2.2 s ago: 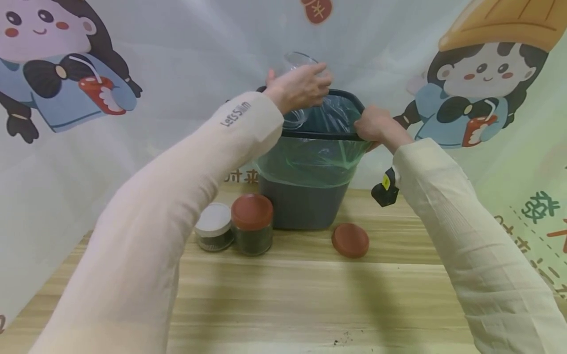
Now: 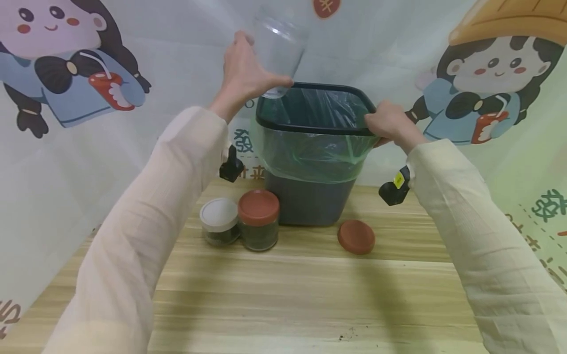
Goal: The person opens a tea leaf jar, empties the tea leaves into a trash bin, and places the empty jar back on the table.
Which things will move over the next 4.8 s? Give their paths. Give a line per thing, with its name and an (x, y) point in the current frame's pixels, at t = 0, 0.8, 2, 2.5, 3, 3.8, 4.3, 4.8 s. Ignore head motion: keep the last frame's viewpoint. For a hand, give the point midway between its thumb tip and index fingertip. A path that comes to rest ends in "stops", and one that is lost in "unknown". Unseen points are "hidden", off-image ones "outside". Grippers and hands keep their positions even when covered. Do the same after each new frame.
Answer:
clear plastic jar: (273, 54) (258, 73) (315, 223) (318, 235) (320, 235) (325, 233) stops
left hand: (267, 67) (261, 85) (308, 226) (308, 234) (308, 234) (313, 234) (314, 235) (303, 227)

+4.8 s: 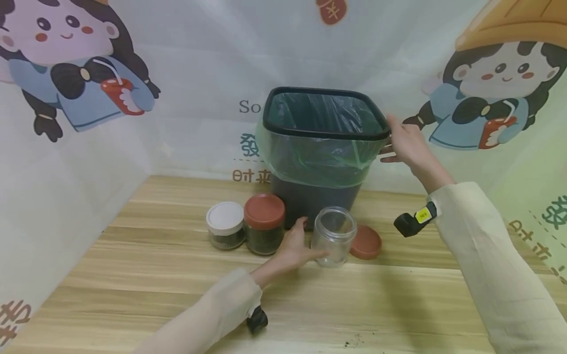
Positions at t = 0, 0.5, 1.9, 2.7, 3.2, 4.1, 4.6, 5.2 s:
clear plastic jar: (265, 234) (265, 234) (264, 235) (271, 246) (275, 259) (277, 265) stops
red jar lid: (264, 210) (264, 210) (264, 210) (271, 221) (275, 232) (279, 239) stops
left hand: (308, 231) (292, 246) (249, 229) (256, 231) (266, 239) (277, 249) (279, 250) (281, 252)
right hand: (369, 128) (360, 177) (272, 212) (274, 223) (275, 232) stops

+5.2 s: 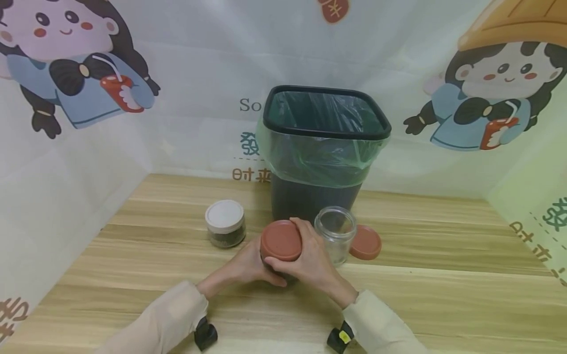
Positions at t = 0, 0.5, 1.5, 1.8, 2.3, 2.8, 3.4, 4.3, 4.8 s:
clear plastic jar: (279, 267) (281, 269) (283, 274) stops
red jar lid: (282, 240) (282, 244) (285, 248) stops
right hand: (273, 234) (272, 238) (275, 243) (276, 244) (277, 242) (276, 243) (276, 243) (281, 242) (280, 244)

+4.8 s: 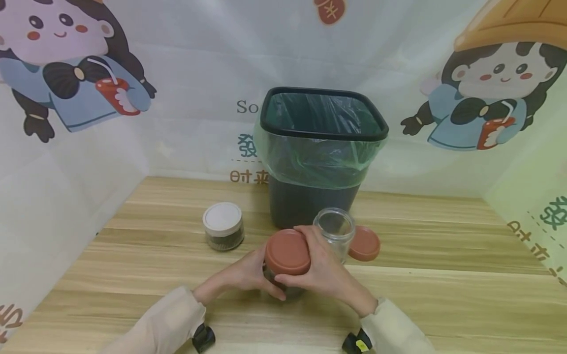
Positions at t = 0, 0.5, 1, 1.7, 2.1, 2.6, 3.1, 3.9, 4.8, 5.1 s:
red jar lid: (288, 251) (289, 251) (289, 252) (288, 252) (289, 251) (290, 251) (298, 247) (363, 276) (365, 275) (364, 270)
right hand: (279, 247) (281, 247) (282, 244) (277, 246) (279, 246) (280, 246) (288, 241) (345, 267) (347, 265) (347, 260)

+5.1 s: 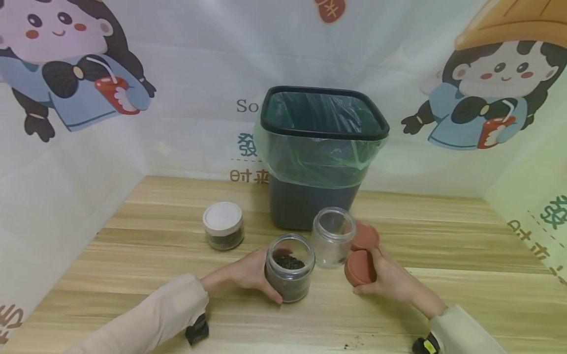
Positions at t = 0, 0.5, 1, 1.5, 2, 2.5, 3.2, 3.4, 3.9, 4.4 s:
clear plastic jar: (290, 268) (289, 264) (278, 249) (266, 230) (246, 198) (226, 152) (232, 88) (242, 80) (263, 68) (272, 62)
left hand: (281, 267) (280, 263) (275, 252) (264, 234) (248, 203) (230, 162) (229, 108) (233, 100) (248, 86) (257, 79)
right hand: (347, 259) (348, 255) (348, 249) (356, 225) (376, 156) (370, 121) (359, 128) (362, 128) stops

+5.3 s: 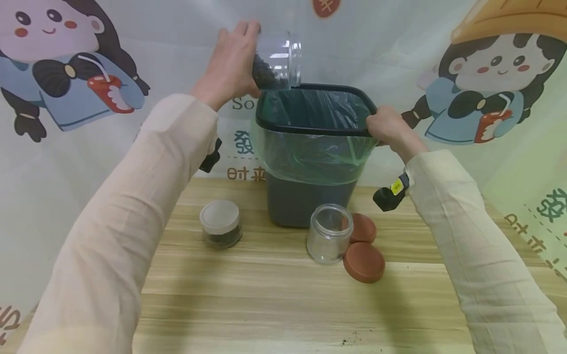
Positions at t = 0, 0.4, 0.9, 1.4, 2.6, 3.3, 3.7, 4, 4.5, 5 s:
clear plastic jar: (269, 60) (273, 57) (279, 53) (282, 52) (287, 52) (286, 53) (285, 54) (287, 55) stops
left hand: (255, 69) (256, 63) (259, 56) (263, 46) (279, 43) (279, 44) (281, 43) (283, 44) stops

